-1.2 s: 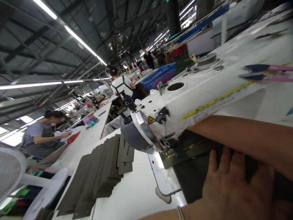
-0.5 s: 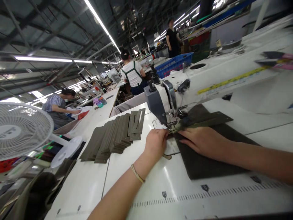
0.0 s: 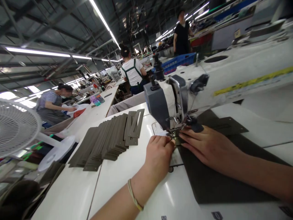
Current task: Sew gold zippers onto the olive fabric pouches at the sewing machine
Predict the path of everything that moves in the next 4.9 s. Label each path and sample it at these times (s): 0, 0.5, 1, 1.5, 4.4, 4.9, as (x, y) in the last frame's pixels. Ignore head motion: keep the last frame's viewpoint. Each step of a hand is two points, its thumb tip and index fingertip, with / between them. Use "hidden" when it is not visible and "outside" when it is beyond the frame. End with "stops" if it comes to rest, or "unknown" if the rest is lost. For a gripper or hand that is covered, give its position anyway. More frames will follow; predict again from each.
olive pouch with gold zipper: (220, 159) (223, 161) (219, 158) (215, 158) (203, 179) (223, 150)
left hand: (174, 145)/(175, 144) (175, 144)/(176, 145) (174, 141)/(173, 143) (171, 140)/(173, 143) (184, 151)/(186, 149) (175, 155)/(176, 159)
right hand: (185, 142)/(179, 140) (183, 143)/(177, 140) (182, 141)/(176, 140) (182, 140)/(176, 141) (227, 186)/(202, 177) unknown

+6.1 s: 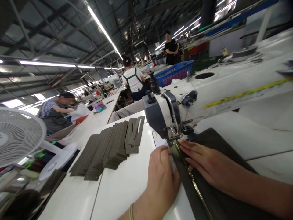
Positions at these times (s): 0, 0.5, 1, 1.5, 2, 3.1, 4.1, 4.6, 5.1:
olive pouch with gold zipper: (215, 178) (221, 180) (221, 178) (223, 184) (216, 175) (209, 160) (203, 153) (202, 152) (208, 152)
left hand: (170, 167)/(175, 156) (178, 162)/(183, 158) (175, 166)/(183, 158) (177, 164)/(182, 157) (181, 171)/(184, 166) (175, 154)/(177, 157) (178, 157)/(179, 158) (177, 158)/(178, 158) (180, 163)/(181, 161)
right hand: (189, 154)/(178, 146) (189, 159)/(177, 148) (188, 160)/(177, 148) (187, 157)/(176, 147) (193, 165)/(180, 154) (184, 150)/(175, 144) (180, 144)/(178, 145) (179, 137)/(180, 142) (191, 162)/(176, 156)

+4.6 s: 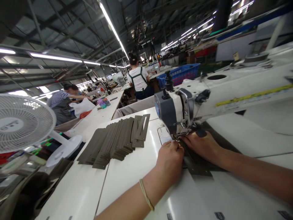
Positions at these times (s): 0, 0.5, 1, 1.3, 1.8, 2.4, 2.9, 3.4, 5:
olive pouch with gold zipper: (206, 150) (212, 149) (211, 144) (210, 146) (206, 140) (203, 137) (201, 136) (200, 136) (239, 154)
left hand: (181, 154)/(182, 154) (184, 158)/(185, 157) (186, 169)/(189, 162) (187, 167)/(189, 162) (181, 154)/(185, 155) (180, 156)/(182, 153) (180, 149)/(180, 148) (179, 147)/(179, 147) (177, 158)/(181, 160)
right hand: (184, 135)/(184, 140) (196, 157)/(182, 151) (201, 162)/(186, 159) (205, 166)/(187, 160) (198, 153)/(180, 152) (193, 152)/(180, 146) (188, 144)/(179, 144) (185, 143)/(182, 146) unknown

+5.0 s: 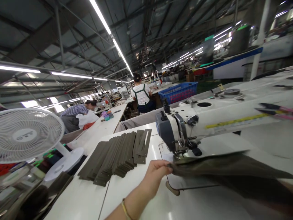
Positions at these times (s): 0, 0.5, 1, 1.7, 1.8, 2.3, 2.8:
olive pouch with gold zipper: (233, 174) (223, 179) (221, 185) (231, 184) (233, 185) (223, 182) (221, 178)
left hand: (177, 176)/(181, 179) outside/(247, 205) (184, 177)/(185, 172) (179, 166)/(184, 168) (179, 165)/(184, 168) (179, 164)/(182, 169) (177, 163)/(181, 167)

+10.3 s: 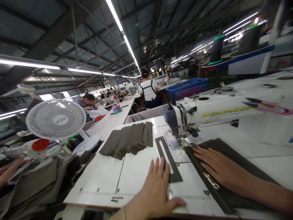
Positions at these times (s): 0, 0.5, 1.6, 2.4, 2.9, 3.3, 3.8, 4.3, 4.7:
olive pouch with gold zipper: (224, 174) (221, 171) (225, 185) (218, 171) (221, 172) (222, 172) (224, 175) (214, 163) (211, 156)
olive slotted zipper trim strip: (168, 159) (176, 177) (197, 187) (192, 179) (186, 176) (187, 175) (195, 179) (195, 171) (195, 165)
left hand: (182, 202)/(170, 165) (174, 194)/(173, 171) (185, 165)/(190, 163) (184, 162)/(188, 157) (177, 159)/(188, 153) (178, 160)/(188, 154) (184, 161)/(190, 156) (184, 157)/(186, 154) (185, 152)/(186, 152)
right hand: (201, 164)/(191, 155) (200, 161)/(188, 151) (202, 167)/(187, 155) (198, 165)/(185, 152) (190, 163)/(185, 150) (191, 164)/(187, 150) (201, 165)/(187, 150) (199, 158)/(185, 145) (199, 160)/(184, 148)

